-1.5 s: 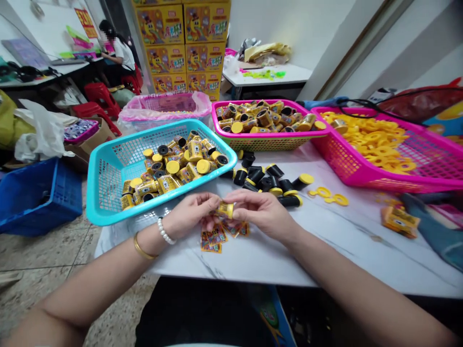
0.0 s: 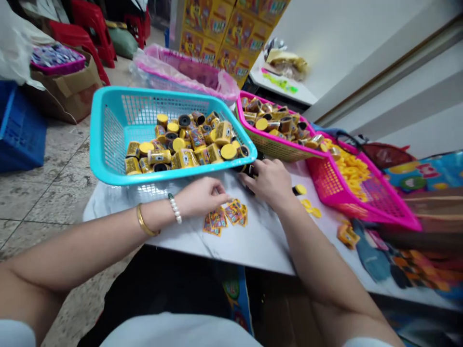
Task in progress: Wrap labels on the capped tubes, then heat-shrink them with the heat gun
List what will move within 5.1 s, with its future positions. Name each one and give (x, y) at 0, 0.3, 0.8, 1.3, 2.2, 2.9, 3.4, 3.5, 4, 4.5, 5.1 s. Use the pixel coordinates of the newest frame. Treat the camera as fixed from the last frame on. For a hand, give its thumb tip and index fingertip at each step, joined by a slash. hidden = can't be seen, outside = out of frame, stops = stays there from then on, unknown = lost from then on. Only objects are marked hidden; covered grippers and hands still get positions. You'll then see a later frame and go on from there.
black tube with yellow cap: hidden (249, 172) (240, 190) (240, 189) (240, 189) (240, 189) (243, 186) (255, 184) (255, 189) (257, 195) (256, 196)
yellow printed label sleeve: hidden hidden (233, 208) (228, 209) (248, 201) (243, 204) (237, 199) (232, 191) (231, 187) (238, 192) (240, 188)
left hand: (233, 201)/(225, 203) (219, 221)/(216, 214) (225, 206)/(223, 205) (220, 211)/(224, 201) (243, 199)/(241, 205) (243, 206)/(240, 206) (234, 194)/(233, 196) (228, 189)/(229, 191) (227, 187)/(228, 187) (234, 188)/(232, 190) (247, 194)/(237, 189)
right hand: (242, 175)/(252, 173) (249, 178)/(255, 170) (247, 195)/(248, 184) (235, 213)/(229, 217) (251, 204)/(250, 217) (238, 212)/(239, 220) (244, 190)/(243, 181) (258, 184)/(257, 178) (264, 190)/(258, 186) (256, 197)/(261, 192) (252, 206)/(261, 192)

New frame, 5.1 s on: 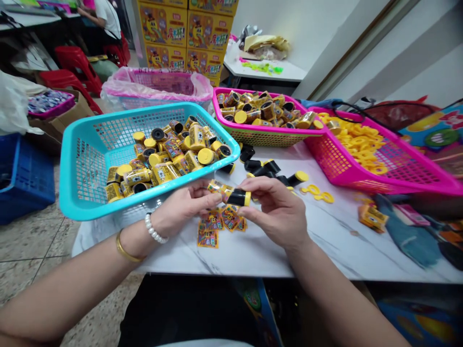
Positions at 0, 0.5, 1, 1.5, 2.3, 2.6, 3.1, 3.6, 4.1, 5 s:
black tube with yellow cap: (238, 198) (227, 203) (224, 201) (216, 202) (220, 205) (225, 207) (221, 212) (221, 204) (223, 203) (221, 216)
yellow printed label sleeve: (220, 192) (216, 200) (216, 202) (212, 200) (216, 204) (222, 206) (219, 210) (219, 204) (222, 203) (221, 215)
left hand: (226, 198)/(220, 192) (234, 209)/(228, 201) (224, 198)/(218, 202) (229, 199)/(218, 206) (223, 187)/(216, 204) (228, 193)/(221, 207) (227, 188)/(218, 208) (228, 198)/(219, 205) (232, 209)/(224, 201) (224, 191)/(215, 208)
right hand: (235, 210)/(242, 192) (226, 214)/(225, 197) (231, 211)/(228, 191) (224, 207)/(224, 198) (229, 211)/(223, 196) (231, 212)/(228, 198) (225, 219)/(227, 215) (220, 214)/(227, 198) (229, 192)/(227, 205) (226, 221)/(226, 221)

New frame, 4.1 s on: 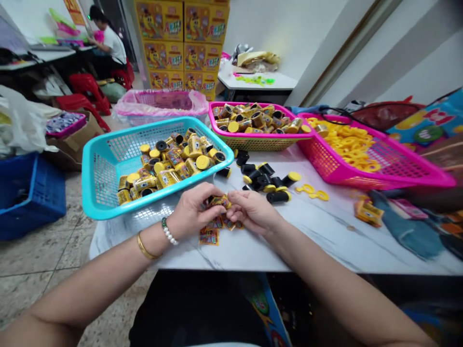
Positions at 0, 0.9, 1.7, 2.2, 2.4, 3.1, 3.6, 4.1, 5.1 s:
black tube with yellow cap: (221, 202) (220, 214) (226, 184) hidden hidden hidden hidden hidden hidden
yellow printed label sleeve: (220, 202) (219, 213) (226, 183) hidden hidden hidden hidden hidden hidden
yellow printed label sleeve: hidden hidden hidden hidden hidden (222, 213) (224, 200) (224, 196) (222, 191)
left hand: (229, 206)/(223, 201) (222, 192)/(215, 207) (214, 183)/(220, 202) (220, 221)/(211, 218) (211, 221)/(211, 220) (215, 210)/(213, 206) (215, 199)/(214, 203) (217, 199)/(212, 201) (218, 194)/(216, 196)
right hand: (226, 192)/(225, 204) (225, 218)/(224, 217) (234, 187)/(236, 184) (241, 147)/(238, 145) (233, 171)/(233, 171) (230, 184)/(228, 173) (219, 200)/(225, 209) (220, 187)/(227, 202) (227, 190)/(225, 201)

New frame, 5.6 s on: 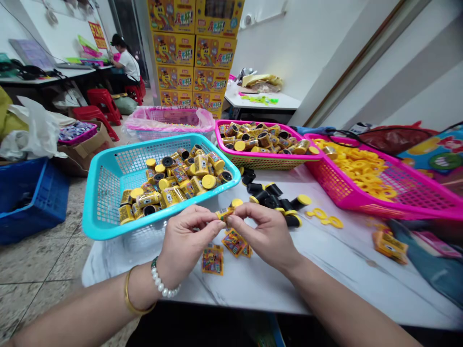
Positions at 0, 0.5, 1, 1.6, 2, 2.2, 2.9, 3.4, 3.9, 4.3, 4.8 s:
black tube with yellow cap: (236, 205) (236, 205) (236, 206) (235, 216) (234, 213) (233, 215) (220, 222) (218, 216) (218, 214) (221, 224) (224, 224)
yellow printed label sleeve: (226, 216) (225, 221) (223, 224) (217, 212) (218, 212) (219, 214) (216, 222) (215, 215) (215, 213) (219, 225) (223, 223)
left hand: (223, 222)/(224, 224) (223, 222)/(223, 226) (225, 223)/(224, 226) (213, 212)/(213, 210) (213, 212)/(215, 211) (214, 211)/(214, 212) (229, 224)/(225, 222) (224, 215)/(223, 219) (225, 219)/(223, 206) (227, 219)/(219, 231) (224, 212)/(221, 229)
right hand: (230, 216)/(230, 222) (227, 228)/(237, 238) (239, 212)/(237, 202) (237, 222)/(243, 211) (235, 222)/(244, 213) (234, 224)/(242, 213) (226, 231)/(223, 219) (227, 227)/(225, 213) (223, 221)/(226, 212) (227, 231)/(224, 215) (232, 224)/(229, 214)

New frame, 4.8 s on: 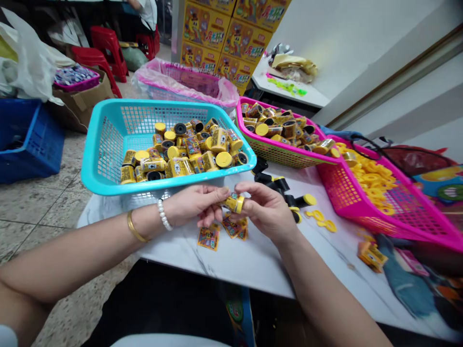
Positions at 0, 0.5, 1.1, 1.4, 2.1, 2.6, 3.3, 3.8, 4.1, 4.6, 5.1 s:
black tube with yellow cap: (233, 203) (228, 203) (226, 194) (228, 205) (232, 198) (233, 201) hidden hidden hidden hidden hidden
yellow printed label sleeve: (231, 202) (226, 201) (224, 192) (226, 205) (231, 197) (232, 201) hidden hidden hidden hidden hidden
black tube with yellow cap: (305, 200) (305, 200) (305, 200) (305, 200) (305, 200) (305, 200) (305, 200) (334, 234) (277, 234) (273, 238) (273, 238)
yellow printed label sleeve: hidden hidden hidden hidden hidden hidden (214, 231) (211, 225) (214, 229) (247, 279) (246, 287)
left hand: (239, 191)/(228, 208) (237, 185)/(227, 210) (235, 188)/(223, 199) (239, 187)/(226, 206) (234, 186)/(229, 195) (233, 187)/(230, 202) (214, 234)/(217, 226) (215, 226)/(213, 221) (212, 223)/(209, 227) (224, 287)/(225, 291) (236, 296)/(236, 295)
right hand: (243, 205)/(240, 195) (237, 204)/(236, 196) (224, 205)/(231, 197) (234, 208)/(232, 193) (237, 208)/(240, 197) (234, 212)/(233, 187) (332, 177)/(328, 173) (324, 233)/(331, 217) (276, 244)/(288, 226) (254, 271)/(243, 285) (255, 277)/(243, 300)

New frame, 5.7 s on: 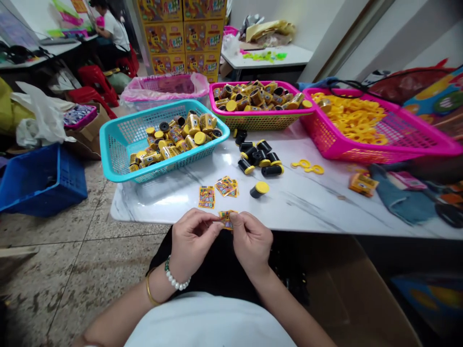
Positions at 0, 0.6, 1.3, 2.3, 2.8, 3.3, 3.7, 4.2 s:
black tube with yellow cap: (259, 190) (259, 190) (259, 190) (252, 177) (255, 197) (236, 204) (231, 206) (225, 213)
yellow printed label sleeve: (226, 220) (220, 219) (216, 219) (219, 207) (216, 201) (217, 202) (219, 204) (217, 212)
left hand: (220, 222)/(219, 223) (213, 219)/(212, 221) (216, 222)/(213, 222) (222, 204)/(217, 210) (213, 199)/(208, 203) (215, 198)/(210, 202) (213, 198)/(212, 206) (227, 214)/(227, 204)
right hand: (232, 214)/(233, 234) (226, 216)/(224, 229) (221, 221)/(220, 236) (244, 177)/(250, 171) (260, 196)/(255, 182) (240, 207)/(241, 196) (235, 212)/(238, 201) (232, 223)/(232, 204)

